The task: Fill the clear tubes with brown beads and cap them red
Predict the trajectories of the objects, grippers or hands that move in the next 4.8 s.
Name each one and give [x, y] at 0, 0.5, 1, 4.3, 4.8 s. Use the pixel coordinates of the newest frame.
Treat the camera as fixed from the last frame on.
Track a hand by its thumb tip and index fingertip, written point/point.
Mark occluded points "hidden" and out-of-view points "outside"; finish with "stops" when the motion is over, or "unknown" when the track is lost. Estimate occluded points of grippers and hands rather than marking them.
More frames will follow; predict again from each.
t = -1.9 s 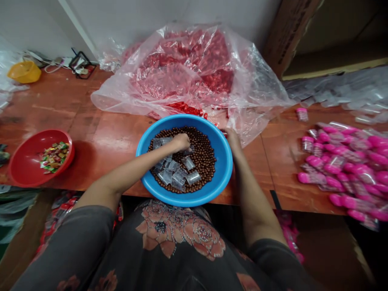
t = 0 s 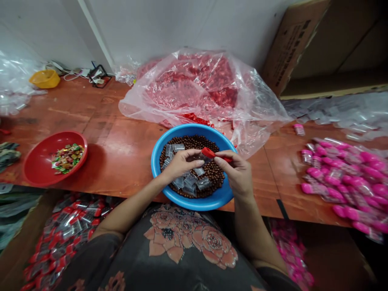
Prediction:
clear plastic tube: [203, 159] [201, 160] [198, 162] [129, 163] [129, 163]
red plastic cap: [210, 153] [204, 153] [201, 154] [132, 157] [132, 157]
clear plastic tube: hidden hidden hidden [199, 161] [213, 160]
red plastic cap: hidden hidden hidden [237, 153] [241, 161]
left hand: [205, 163]/[209, 153] [198, 162]/[204, 153] [198, 155]/[203, 152] [199, 163]/[198, 162] [218, 163]/[213, 161]
right hand: [215, 159]/[215, 154] [214, 164]/[204, 151] [193, 170]/[198, 151] [236, 154]/[233, 147] [239, 163]/[239, 156]

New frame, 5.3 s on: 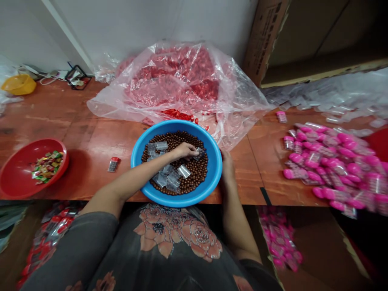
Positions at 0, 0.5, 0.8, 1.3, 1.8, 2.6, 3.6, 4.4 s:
clear plastic tube: [199, 152] [195, 152] [198, 150] [185, 155] [168, 151] [166, 160] [165, 169] [166, 166]
red plastic cap: [223, 154] [223, 153] [223, 153] [230, 152] [197, 145] [168, 153] [167, 161] [170, 158]
left hand: [199, 156]/[196, 155] [197, 155]/[194, 154] [200, 154]/[196, 150] [185, 157]/[184, 152] [171, 155]/[173, 146] [171, 161]/[177, 152] [164, 151]/[177, 145] [173, 160]/[175, 145]

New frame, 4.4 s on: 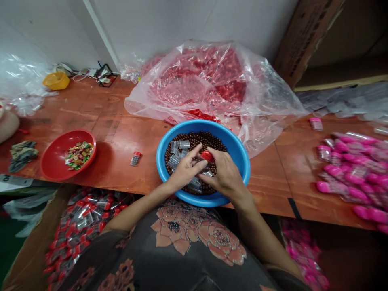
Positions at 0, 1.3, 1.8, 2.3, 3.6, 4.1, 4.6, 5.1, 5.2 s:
clear plastic tube: [202, 163] hidden [127, 155] [123, 164] stops
red plastic cap: [207, 156] hidden hidden [122, 158] stops
clear plastic tube: hidden hidden hidden hidden [228, 161] [221, 159] [226, 160] [210, 160] [209, 161]
red plastic cap: hidden hidden hidden [246, 138] [262, 164] [268, 168] [267, 165] [231, 152] [228, 152]
left hand: [207, 158]/[205, 144] [138, 138]/[144, 144] [134, 152]/[133, 152] [211, 176]/[215, 178] [226, 165]/[225, 158] [220, 166]/[222, 162] [223, 165]/[228, 155] [210, 167]/[213, 157] [209, 167]/[212, 157]
right hand: [198, 174]/[205, 148] [241, 150]/[247, 139] [227, 134]/[228, 130] [241, 139]/[240, 139] [264, 170]/[267, 168] [269, 172]/[271, 166] [264, 168]/[261, 160] [230, 156]/[225, 148] [227, 155]/[222, 148]

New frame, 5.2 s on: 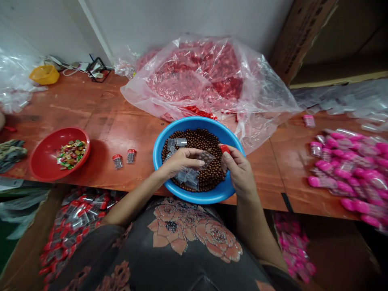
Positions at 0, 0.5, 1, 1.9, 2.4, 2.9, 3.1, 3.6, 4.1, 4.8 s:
clear plastic tube: [206, 158] [206, 159] [203, 161] [205, 162] [206, 160] [207, 161] [206, 162] [204, 161] [202, 162] [192, 166]
red plastic cap: [224, 149] [218, 147] [222, 147] [222, 150] [224, 151] [218, 156] [219, 155] [216, 152] [206, 155] [198, 158]
left hand: [206, 164]/[209, 154] [206, 167]/[209, 158] [200, 157]/[206, 157] [204, 165]/[210, 159] [197, 152]/[205, 156] [206, 169]/[211, 161] [205, 170]/[210, 162] [204, 167]/[209, 156] [201, 164]/[206, 155] [189, 147]/[202, 148]
right hand: [223, 152]/[219, 145] [216, 153]/[212, 144] [220, 152]/[217, 143] [221, 156]/[217, 146] [221, 157]/[218, 146] [215, 162]/[211, 151] [216, 162]/[213, 150] [216, 158]/[211, 147] [199, 168]/[202, 147] [197, 170]/[200, 156]

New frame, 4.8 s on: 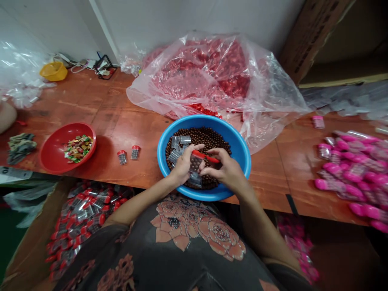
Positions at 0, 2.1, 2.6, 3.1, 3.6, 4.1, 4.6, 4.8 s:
clear plastic tube: [196, 163] [131, 153] stops
red plastic cap: [202, 156] [138, 150] stops
clear plastic tube: hidden [186, 139] [197, 134] [205, 148] [218, 151] [225, 147] [217, 141] [212, 138]
red plastic cap: hidden hidden hidden [259, 138] [257, 148] [259, 156] [270, 153] [253, 144]
left hand: [194, 144]/[206, 145] [180, 137]/[183, 137] [200, 139]/[201, 134] [206, 150]/[208, 147] [218, 157]/[217, 153] [225, 154]/[221, 147] [218, 151]/[220, 139] [215, 151]/[215, 139]

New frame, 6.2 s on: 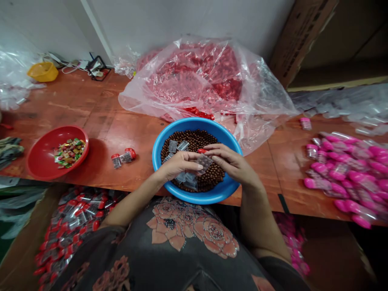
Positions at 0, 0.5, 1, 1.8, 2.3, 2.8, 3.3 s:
red plastic cap: [202, 151] [210, 152] [214, 152] [220, 150] [208, 151] [203, 152] [208, 156]
left hand: [204, 169]/[210, 160] [201, 169]/[207, 158] [201, 170]/[207, 159] [196, 159]/[203, 156] [205, 166]/[208, 159] [205, 166]/[209, 159] [206, 169]/[210, 161]
right hand: [213, 158]/[205, 155] [219, 156]/[214, 154] [207, 168]/[204, 159] [224, 156]/[223, 146] [215, 156]/[213, 145] [215, 163]/[211, 154] [210, 172]/[214, 151]

